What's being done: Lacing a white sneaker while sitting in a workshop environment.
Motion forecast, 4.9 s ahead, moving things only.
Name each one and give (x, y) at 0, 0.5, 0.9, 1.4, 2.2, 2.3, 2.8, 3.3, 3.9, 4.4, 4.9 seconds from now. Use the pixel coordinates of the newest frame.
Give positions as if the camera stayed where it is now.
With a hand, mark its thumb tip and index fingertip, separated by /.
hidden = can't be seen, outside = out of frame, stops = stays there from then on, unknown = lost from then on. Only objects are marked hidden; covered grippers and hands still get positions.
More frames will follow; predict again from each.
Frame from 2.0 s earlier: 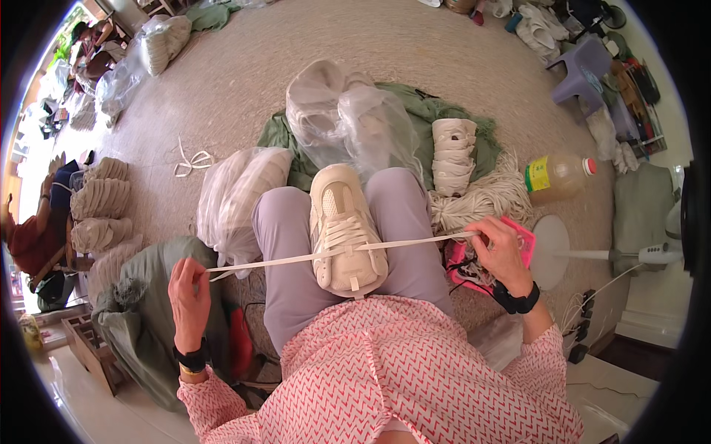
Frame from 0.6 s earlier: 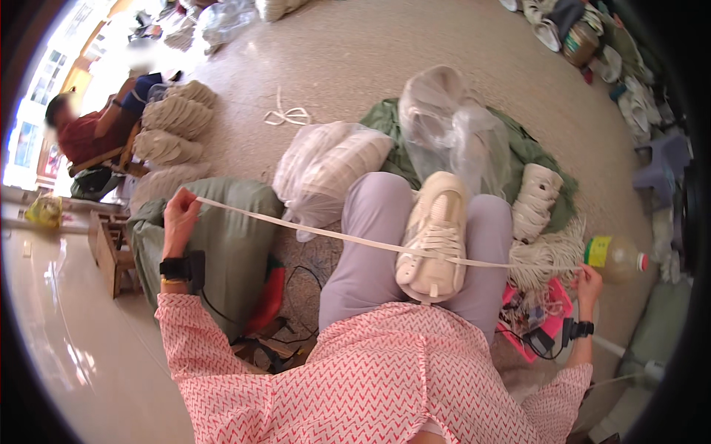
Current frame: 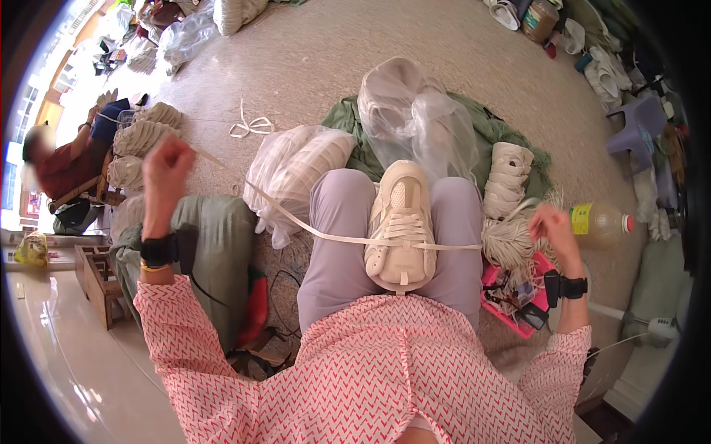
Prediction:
left hand: (187, 153)/(187, 156) (343, 263)/(339, 263) (361, 254)/(357, 253) (359, 254)/(357, 252) (371, 244)/(368, 244) (374, 246)/(368, 246) (377, 252)/(372, 248) (382, 250)/(374, 246) (380, 245)/(372, 242) (379, 244)/(376, 242) (380, 257)/(376, 242)
right hand: (541, 206)/(534, 225) (447, 257)/(440, 251) (437, 239)/(431, 228) (430, 246)/(431, 238) (434, 248)/(436, 242) (435, 248)/(437, 242) (435, 249)/(437, 246) (431, 265)/(448, 255) (431, 262)/(437, 244) (432, 258)/(433, 246) (417, 263)/(418, 254)

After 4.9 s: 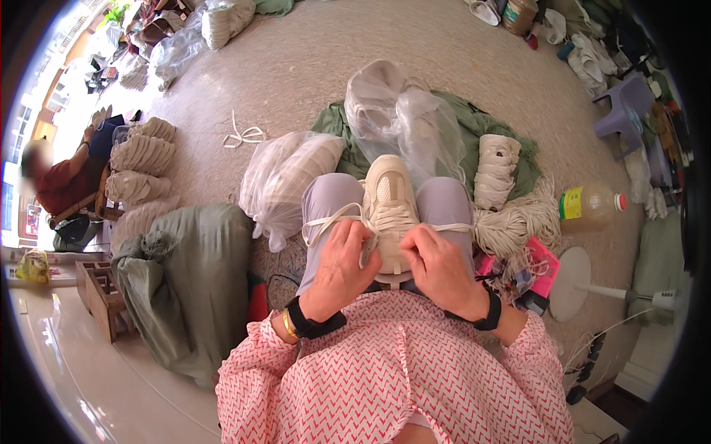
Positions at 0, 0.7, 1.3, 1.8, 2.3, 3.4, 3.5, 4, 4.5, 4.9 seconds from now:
left hand: (372, 247)/(367, 233) (368, 243)/(365, 232) (387, 247)/(384, 242) (304, 260)/(294, 264) (356, 247)/(355, 239) (368, 237)/(363, 238) (370, 243)/(365, 237) (369, 255)/(361, 250) (360, 262)/(350, 253) (284, 273)/(272, 263)
right hand: (408, 251)/(408, 242) (406, 251)/(415, 251) (453, 252)/(456, 255) (521, 241)/(520, 249) (430, 249)/(431, 237) (438, 246)/(442, 248) (464, 249)/(467, 253) (438, 229)/(434, 215) (428, 237)/(427, 231) (425, 244)/(424, 232)

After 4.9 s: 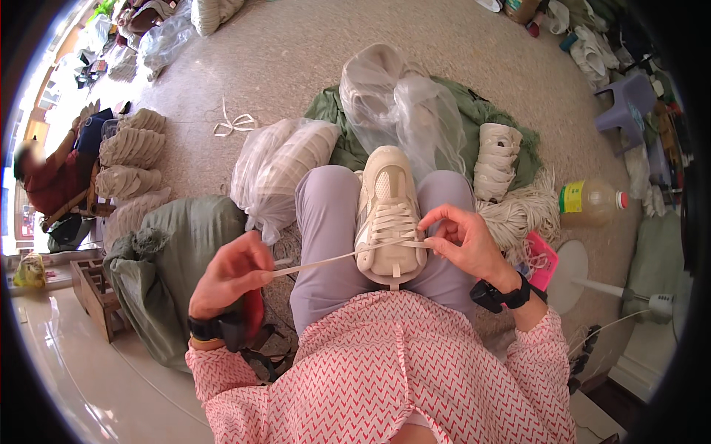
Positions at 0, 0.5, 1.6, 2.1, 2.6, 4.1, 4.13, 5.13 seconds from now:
left hand: (277, 276)/(265, 266) (285, 264)/(275, 262) (271, 264)/(264, 262) (241, 250)/(235, 249) (205, 247)/(201, 248) (187, 171)/(187, 175) (191, 176)/(192, 180) (354, 246)/(348, 245)
right hand: (426, 244)/(425, 231) (435, 250)/(434, 238) (477, 237)/(475, 229) (506, 233)/(502, 224) (533, 233)/(530, 226) (528, 184)/(520, 190) (536, 184)/(527, 187) (429, 231)/(427, 223)

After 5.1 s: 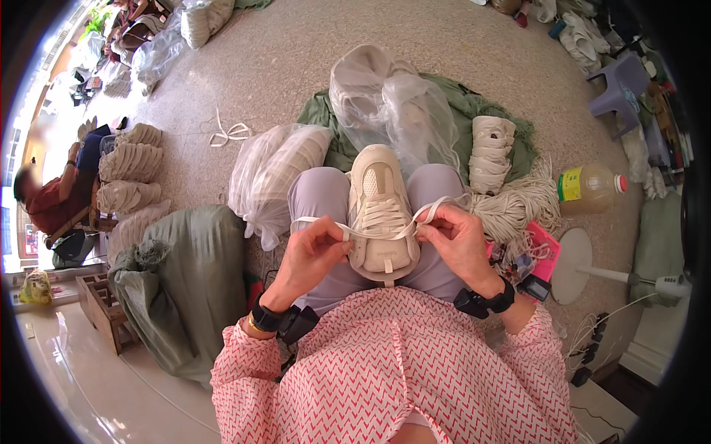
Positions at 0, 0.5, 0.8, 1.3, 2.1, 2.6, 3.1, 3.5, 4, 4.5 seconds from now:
left hand: (347, 246)/(341, 245) (349, 239)/(343, 238) (351, 237)/(344, 235) (357, 242)/(350, 241) (358, 242)/(348, 239) (364, 255)/(356, 241) (354, 251)/(353, 241) (355, 249)/(351, 240) (393, 266)/(390, 252) (329, 257)/(324, 258)
right hand: (421, 227)/(419, 219) (418, 233)/(418, 228) (418, 233)/(421, 226) (421, 233)/(423, 226) (415, 246)/(420, 234) (420, 252)/(414, 238) (381, 255)/(383, 249) (372, 247)/(375, 242) (402, 280)/(413, 275) (470, 240)/(475, 250)

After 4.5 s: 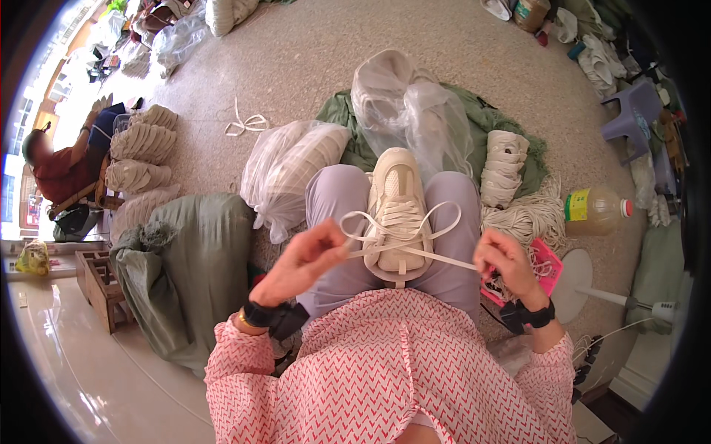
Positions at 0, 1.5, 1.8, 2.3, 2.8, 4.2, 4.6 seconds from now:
left hand: (345, 252)/(340, 254) (376, 242)/(366, 242) (374, 233)/(369, 240) (382, 226)/(376, 249) (370, 237)/(366, 229) (377, 217)/(375, 231) (379, 227)/(372, 233)
right hand: (481, 248)/(485, 258) (442, 249)/(443, 239) (445, 242)/(444, 233) (450, 238)/(449, 228) (456, 242)/(456, 231) (450, 266)/(456, 261) (450, 268)/(455, 264)

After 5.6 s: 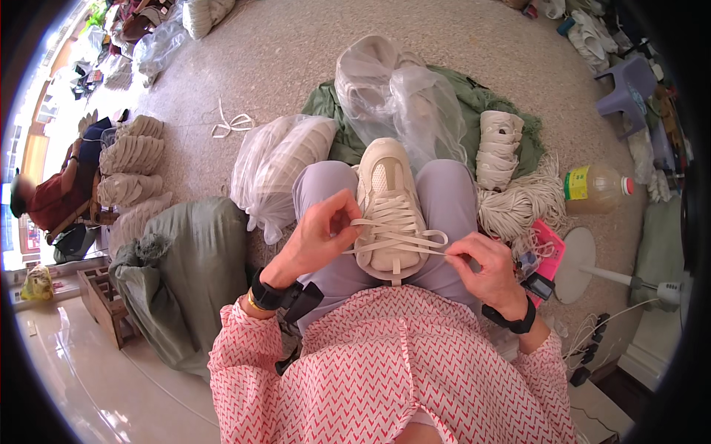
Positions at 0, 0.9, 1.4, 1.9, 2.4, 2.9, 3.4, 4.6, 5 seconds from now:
left hand: (360, 231)/(355, 225) (358, 254)/(347, 239) (346, 258)/(339, 255) (296, 265)/(293, 264) (261, 266)/(256, 264) (302, 196)/(298, 205) (351, 261)/(348, 261) (358, 244)/(352, 243) (359, 245)/(354, 244)
right hand: (450, 256)/(453, 252) (443, 252)/(441, 232) (460, 242)/(462, 237) (499, 233)/(499, 226) (506, 233)/(505, 227) (487, 196)/(483, 201) (433, 233)/(431, 227) (427, 237)/(439, 233) (426, 248)/(433, 234)

